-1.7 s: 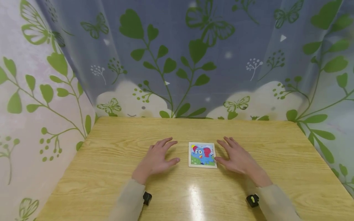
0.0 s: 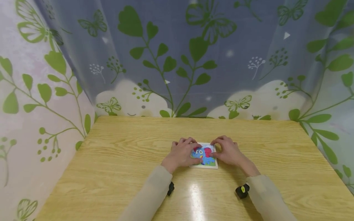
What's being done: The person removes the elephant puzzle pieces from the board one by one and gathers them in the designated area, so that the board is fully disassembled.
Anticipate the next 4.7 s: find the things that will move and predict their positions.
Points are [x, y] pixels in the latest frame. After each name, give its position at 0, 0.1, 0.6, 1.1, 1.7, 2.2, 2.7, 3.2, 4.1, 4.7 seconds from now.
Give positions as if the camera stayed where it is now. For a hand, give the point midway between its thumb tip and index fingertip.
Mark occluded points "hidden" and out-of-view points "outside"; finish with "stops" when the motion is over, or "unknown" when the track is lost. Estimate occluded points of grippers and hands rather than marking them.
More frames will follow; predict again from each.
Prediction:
white and red corner puzzle piece: [210, 149] [210, 149] [210, 148] [210, 147] [211, 147] [219, 146] [228, 144] [233, 141] [237, 139] [236, 140]
right hand: [209, 148] [209, 148] [209, 147] [209, 145] [211, 144] [218, 143] [227, 141] [233, 138] [235, 136] [236, 137]

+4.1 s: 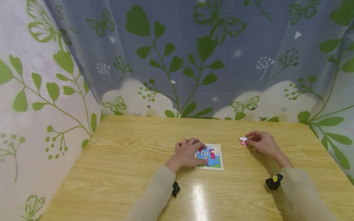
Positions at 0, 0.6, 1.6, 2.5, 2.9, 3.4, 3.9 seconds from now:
right hand: [242, 138] [243, 139] [228, 147] [216, 153] stops

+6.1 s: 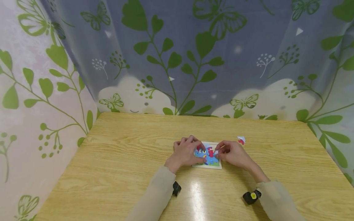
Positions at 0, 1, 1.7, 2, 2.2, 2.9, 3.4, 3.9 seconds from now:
red, blue and white edge puzzle piece: [214, 154] [214, 154] [214, 154] [215, 153] [215, 153] [225, 152] [239, 151] [248, 150]
right hand: [215, 151] [215, 151] [214, 150] [215, 150] [215, 149] [226, 149] [238, 148] [247, 146]

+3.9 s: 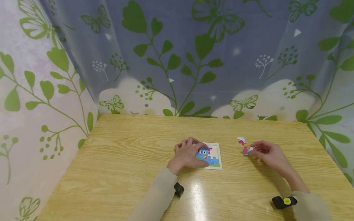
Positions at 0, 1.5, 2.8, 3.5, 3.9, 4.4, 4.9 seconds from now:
red, blue and white edge puzzle piece: [248, 150] [253, 140] stops
right hand: [247, 147] [252, 137] [248, 137] [236, 144] [231, 149] [225, 154] [219, 158]

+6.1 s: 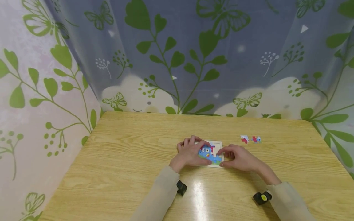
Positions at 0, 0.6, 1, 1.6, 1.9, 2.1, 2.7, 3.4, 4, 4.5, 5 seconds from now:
blue and green corner puzzle piece: [218, 160] [218, 159] [218, 159] [218, 159] [220, 159] [222, 158] [229, 156] [240, 155] [249, 151] [256, 148] [260, 146]
right hand: [217, 158] [217, 157] [217, 157] [218, 155] [220, 155] [221, 154] [228, 152] [238, 150] [246, 147] [254, 144] [258, 142]

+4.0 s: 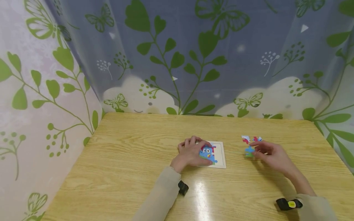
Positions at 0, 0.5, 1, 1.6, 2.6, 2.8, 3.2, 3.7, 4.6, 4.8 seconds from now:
blue and green corner puzzle piece: [250, 152] [257, 148] [261, 147] [269, 144] [270, 139] stops
right hand: [248, 148] [255, 144] [260, 142] [266, 139] [268, 134] [269, 135] [261, 136] [247, 140] [220, 145] [216, 147]

